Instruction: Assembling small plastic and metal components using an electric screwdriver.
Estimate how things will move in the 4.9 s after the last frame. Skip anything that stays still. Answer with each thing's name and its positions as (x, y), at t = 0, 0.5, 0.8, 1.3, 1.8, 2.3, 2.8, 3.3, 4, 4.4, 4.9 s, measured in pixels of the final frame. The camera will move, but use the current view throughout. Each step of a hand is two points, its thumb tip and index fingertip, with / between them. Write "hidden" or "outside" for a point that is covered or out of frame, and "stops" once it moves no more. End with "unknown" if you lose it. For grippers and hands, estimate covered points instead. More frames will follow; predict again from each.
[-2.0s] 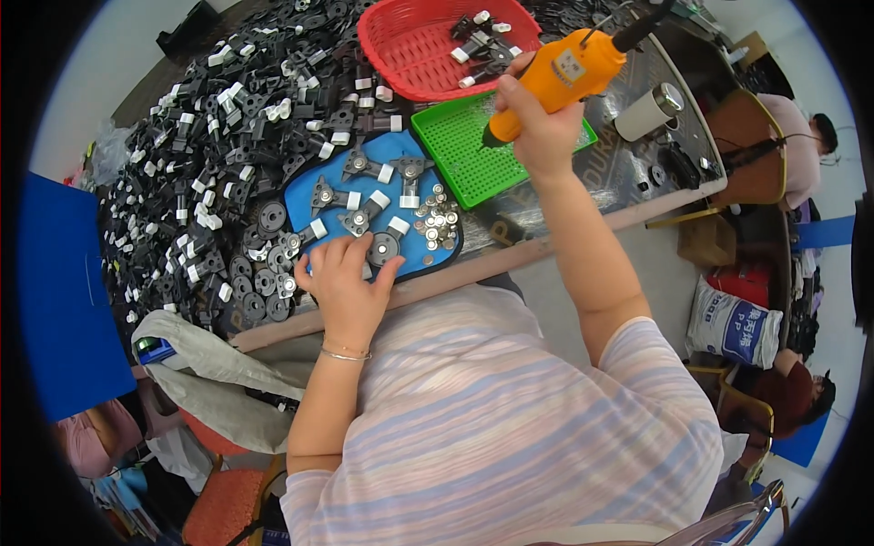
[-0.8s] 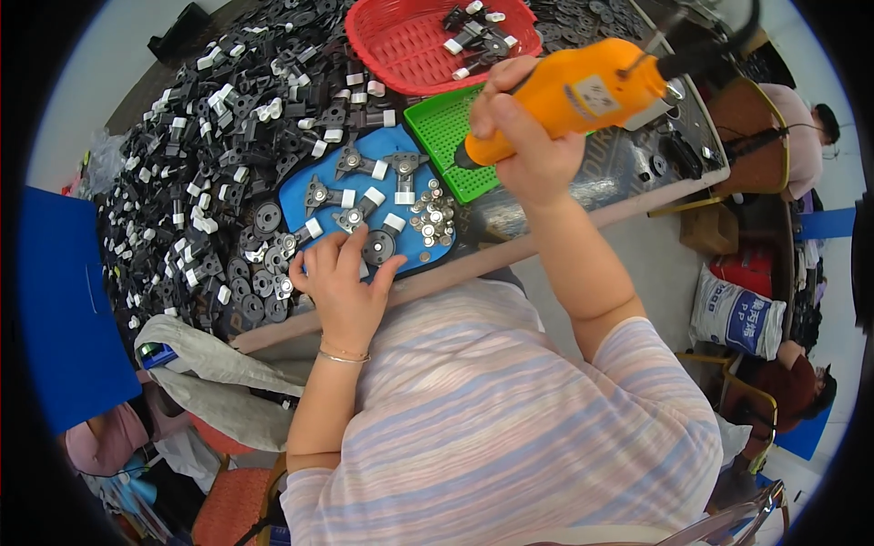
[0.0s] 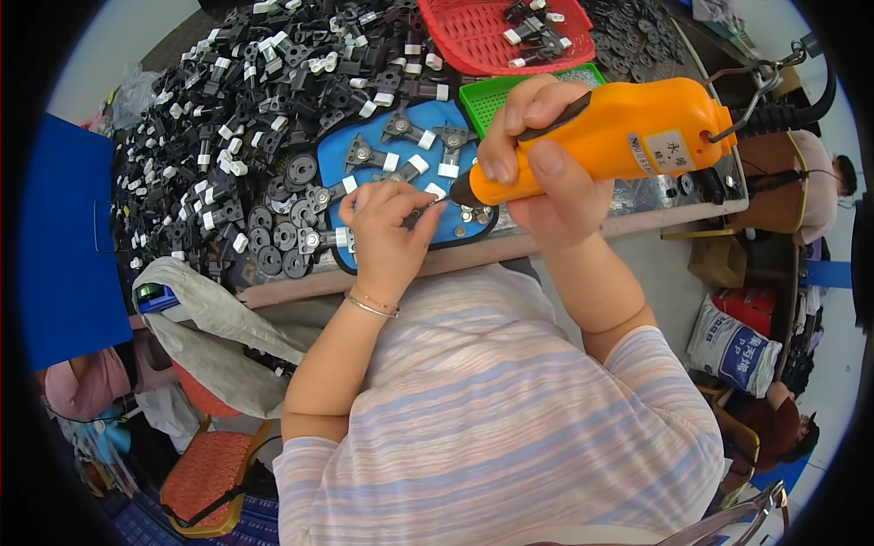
orange electric screwdriver: (604, 138) (599, 141) (586, 147) (541, 134) (487, 134) (491, 133) (542, 140) (548, 157) (493, 134) (470, 132) (535, 109)
left hand: (440, 209)/(432, 206) (438, 212)/(432, 204) (438, 215)/(430, 205) (426, 236)/(397, 207) (430, 230)/(408, 202) (431, 231)/(409, 202) (427, 220)/(413, 208) (426, 221)/(412, 217) (433, 229)/(410, 197) stops
right hand: (520, 157)/(535, 118) (519, 161)/(533, 116) (496, 171)/(513, 129) (449, 172)/(457, 135) (401, 178)/(410, 145) (399, 180)/(406, 144) (433, 188)/(439, 145) (439, 208)/(448, 156) (404, 178)/(412, 144) (387, 189)/(397, 162) (444, 169)/(441, 127)

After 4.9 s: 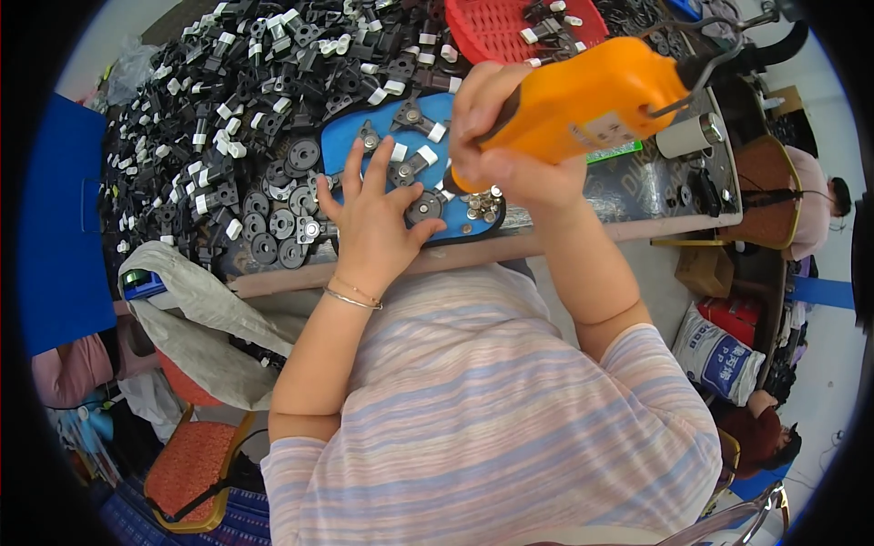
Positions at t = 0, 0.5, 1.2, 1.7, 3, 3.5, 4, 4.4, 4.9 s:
orange electric screwdriver: (571, 115) (599, 134) (598, 152) (592, 146) (605, 128) (565, 100) (492, 78) (465, 74) (480, 63)
black plastic disc: (303, 201) (303, 201) (303, 201) (297, 206) (403, 174) stops
left hand: (436, 228)/(417, 197) (438, 211)/(426, 206) (430, 214)/(420, 218) (312, 207)/(296, 191) (385, 169)/(373, 164) (411, 192)/(389, 161) stops
right hand: (473, 166)/(471, 122) (530, 165)/(522, 119) (511, 189)/(511, 142) (533, 173)/(539, 131) (537, 148)/(541, 111) (477, 126)/(484, 91) (412, 109)/(425, 81) (385, 116)/(400, 87) (394, 100)/(410, 72)

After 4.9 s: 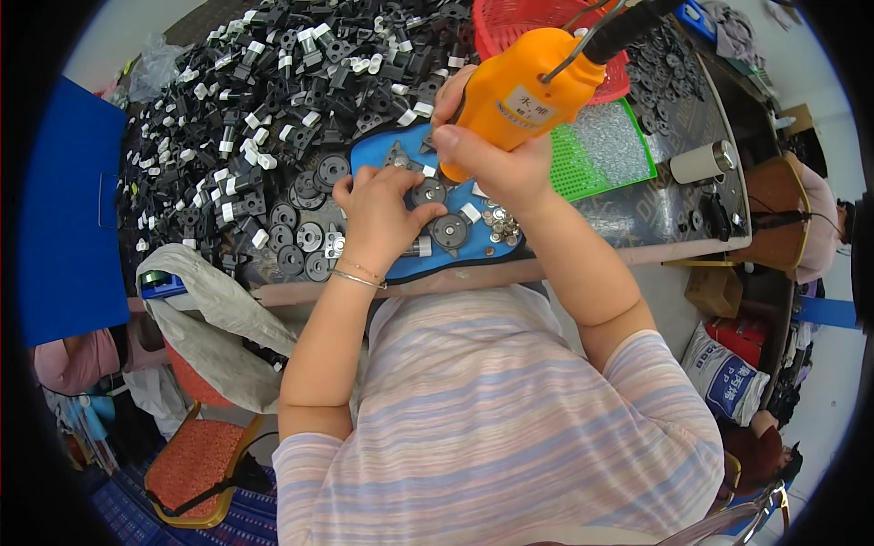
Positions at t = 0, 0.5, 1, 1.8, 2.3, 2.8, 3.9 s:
orange electric screwdriver: (516, 101) (531, 105) (511, 105) (471, 99) (603, 157) (582, 159) (588, 172)
left hand: (442, 212)/(418, 184) (444, 208)/(421, 180) (441, 210)/(419, 182) (441, 212)/(420, 187) (439, 213)/(421, 183) (417, 215)/(401, 183) (316, 240)/(302, 220)
right hand: (435, 132)/(451, 105) (449, 134)/(463, 104) (433, 136)/(450, 104) (410, 148)/(416, 116) (529, 183)/(536, 153) (518, 178)/(527, 152) (535, 193)/(543, 160)

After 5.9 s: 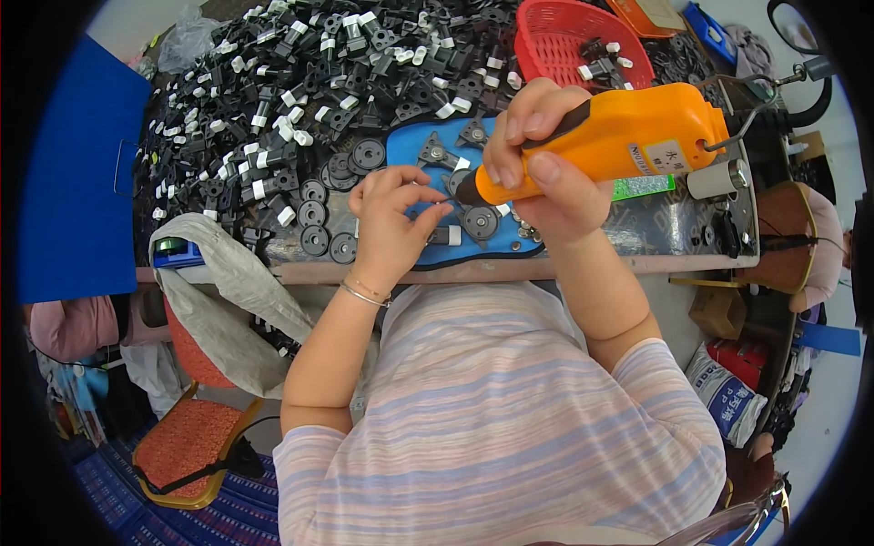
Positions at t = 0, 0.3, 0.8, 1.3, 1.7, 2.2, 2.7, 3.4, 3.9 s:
orange electric screwdriver: (601, 141) (598, 142) (614, 137) (672, 163) (670, 167) (643, 167) (626, 165) (556, 126) (513, 101)
left hand: (446, 213)/(437, 203) (445, 208)/(436, 204) (456, 205)/(444, 199) (514, 204)/(506, 200) (492, 207)/(486, 200) (464, 206)/(455, 203) (458, 210)/(447, 207) (394, 203)/(378, 161) (403, 205)/(388, 174)
right hand: (526, 169)/(536, 126) (517, 171)/(526, 131) (543, 158)/(551, 116) (656, 169)/(653, 128) (663, 168)/(655, 130) (593, 180)/(597, 139) (585, 185)/(577, 138) (482, 151)/(487, 118) (428, 134)/(442, 103)

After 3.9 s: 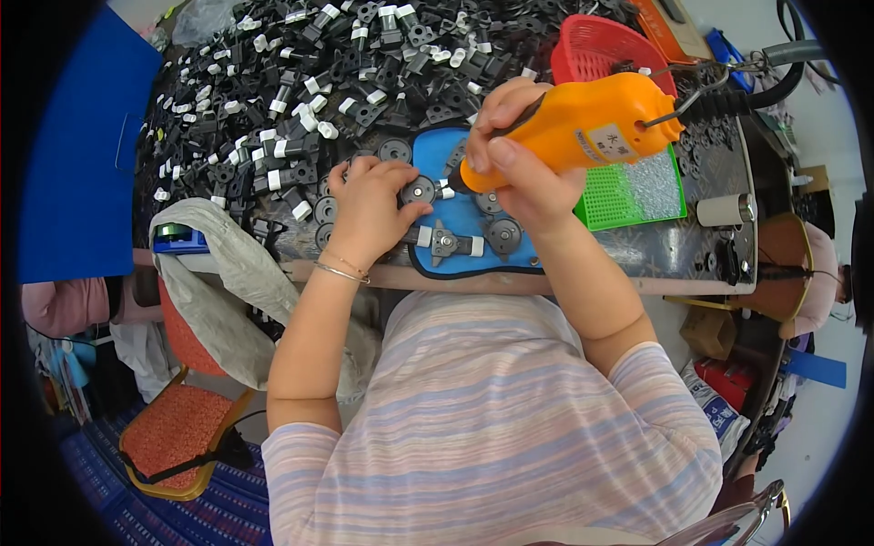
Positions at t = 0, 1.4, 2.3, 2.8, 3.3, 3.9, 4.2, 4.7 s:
orange electric screwdriver: (571, 130) (610, 143) (668, 199) (675, 210) (671, 209) (666, 209) stops
black plastic disc: (362, 249) (362, 249) (419, 245) (451, 243) (443, 254) (443, 285) (444, 284) (439, 240)
left hand: (424, 209)/(411, 176) (350, 222)/(350, 208) (371, 238)/(386, 230) (454, 247)/(450, 218) (458, 273)/(440, 238) (454, 303)/(441, 269) (454, 303)/(442, 269) (439, 266)/(441, 217)
right hand: (481, 150)/(499, 120) (559, 160)/(555, 125) (633, 205)/(638, 171) (639, 217)/(639, 182) (631, 219)/(633, 186) unknown

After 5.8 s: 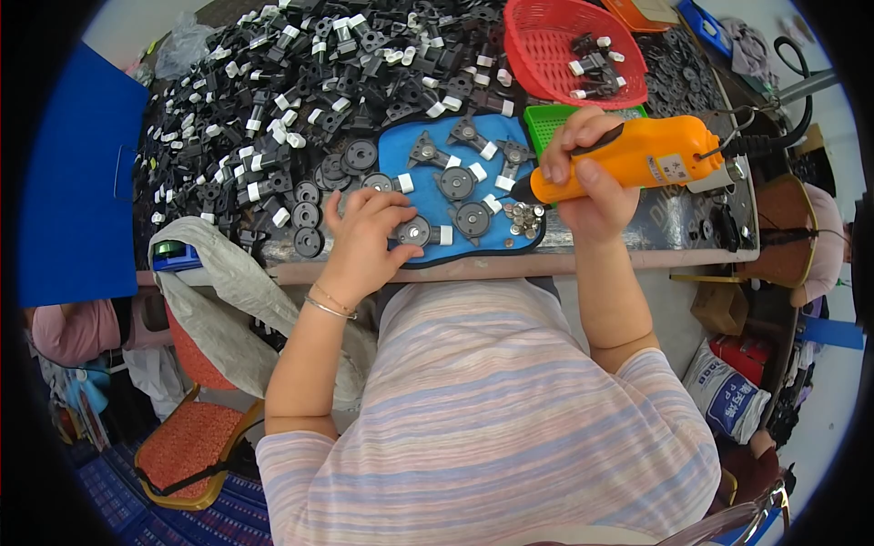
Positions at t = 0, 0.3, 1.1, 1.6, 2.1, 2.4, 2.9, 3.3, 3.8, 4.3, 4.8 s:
orange electric screwdriver: (625, 157) (624, 153) (602, 150) (638, 176) (612, 190) (564, 173) (562, 169) (561, 167) (507, 178) (488, 158) (647, 138)
black plastic disc: (414, 232) (412, 234) (411, 232) (415, 234) (418, 236) (415, 231) (421, 231) (418, 233) (418, 234) (417, 234) (468, 226)
black bracket with white tip: (417, 235) (416, 235) (416, 233) (419, 235) (423, 236) (418, 234) (423, 233) (420, 235) (419, 237) (418, 237) (471, 228)
left hand: (418, 254)/(409, 217) (418, 255)/(406, 219) (420, 254)/(409, 213) (462, 241)/(463, 229) (448, 253)/(434, 221) (419, 257)/(403, 216) (428, 252)/(411, 217) (425, 257)/(408, 223) (424, 254)/(408, 222) (425, 251)/(412, 222) (477, 246)/(459, 217)
right hand: (579, 170)/(584, 139) (575, 162)/(584, 133) (544, 157)/(556, 133) (602, 204)/(599, 161) (543, 224)/(551, 178) (477, 212)/(484, 170) unknown

